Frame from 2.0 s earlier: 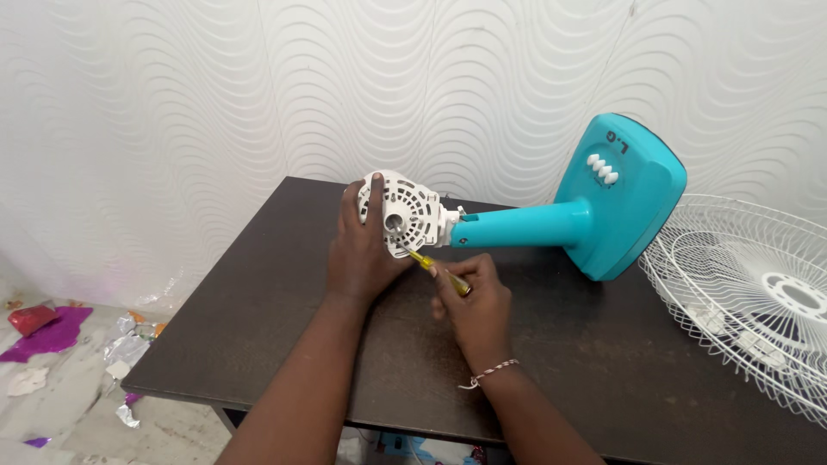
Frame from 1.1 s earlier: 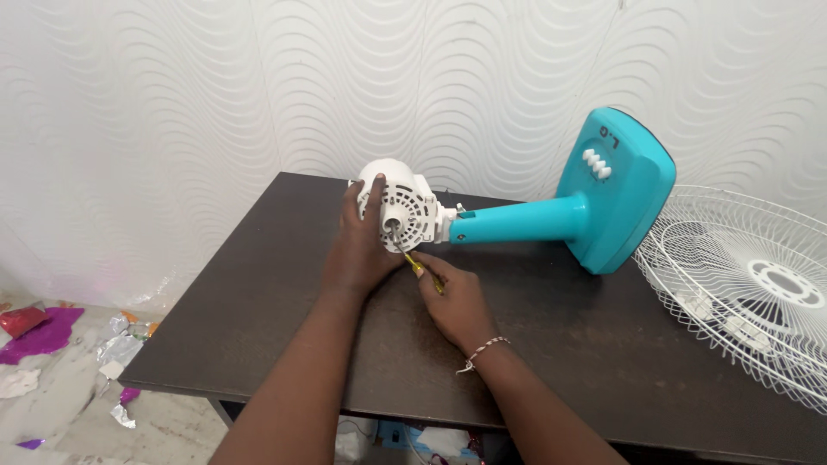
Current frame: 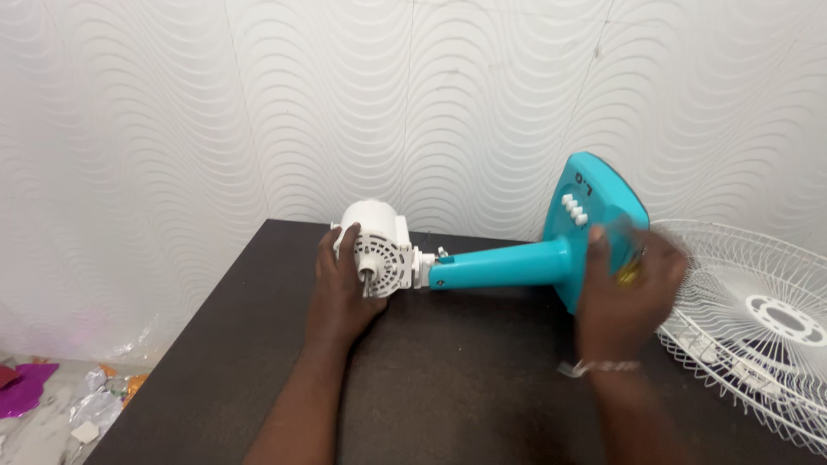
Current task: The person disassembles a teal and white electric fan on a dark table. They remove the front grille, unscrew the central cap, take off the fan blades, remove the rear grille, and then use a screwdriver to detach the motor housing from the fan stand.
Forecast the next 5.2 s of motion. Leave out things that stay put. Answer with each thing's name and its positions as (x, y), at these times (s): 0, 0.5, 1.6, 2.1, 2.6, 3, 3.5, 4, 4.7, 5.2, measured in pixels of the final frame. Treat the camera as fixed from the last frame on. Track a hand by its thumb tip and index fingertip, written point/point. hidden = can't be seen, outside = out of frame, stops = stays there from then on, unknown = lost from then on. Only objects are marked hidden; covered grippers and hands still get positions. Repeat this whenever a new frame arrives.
teal fan stand with white motor: (507, 265) (501, 262) (495, 236) stops
yellow-handled screwdriver: (631, 265) (639, 242) (623, 318) (624, 321) (624, 326) (598, 364) (396, 302) (399, 302) (395, 299) (389, 315)
left hand: (384, 300)/(356, 225) (383, 300)/(351, 223) (380, 294)/(346, 222) (382, 300)/(349, 224) (374, 293)/(351, 231) (364, 279)/(355, 224) (366, 277)/(362, 230) (372, 277)/(358, 228) (366, 282)/(360, 231) (367, 282)/(362, 231)
right hand: (593, 234)/(627, 230) (591, 230)/(613, 240) (576, 328)/(604, 318) (576, 331)/(600, 323) (581, 334)/(611, 322) (587, 352)/(585, 341) (399, 310)/(387, 290) (403, 306)/(390, 290) (388, 297)/(393, 295) (385, 296)/(373, 303)

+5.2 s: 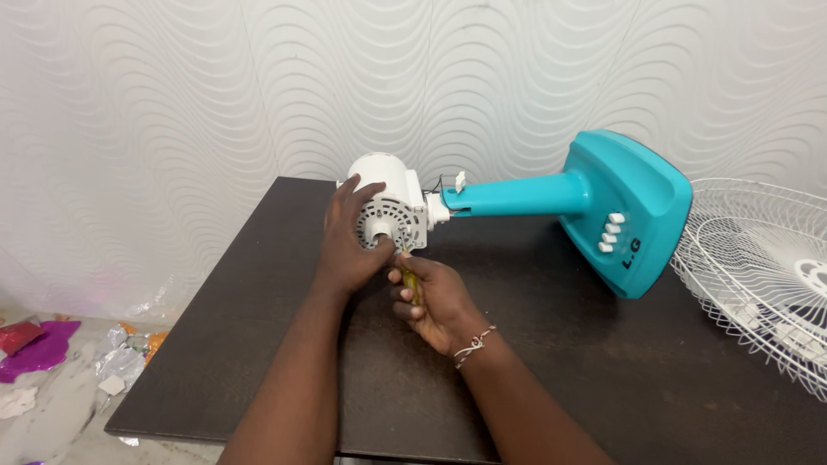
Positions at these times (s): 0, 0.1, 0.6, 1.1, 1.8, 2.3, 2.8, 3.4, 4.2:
right hand: (405, 255)/(393, 262) (405, 254)/(395, 262) (413, 271)/(416, 252) (415, 255)/(407, 256) (420, 251)/(402, 265) (413, 273)/(409, 261) (412, 264)/(395, 264) (415, 267)/(400, 267) (399, 266)/(392, 265)

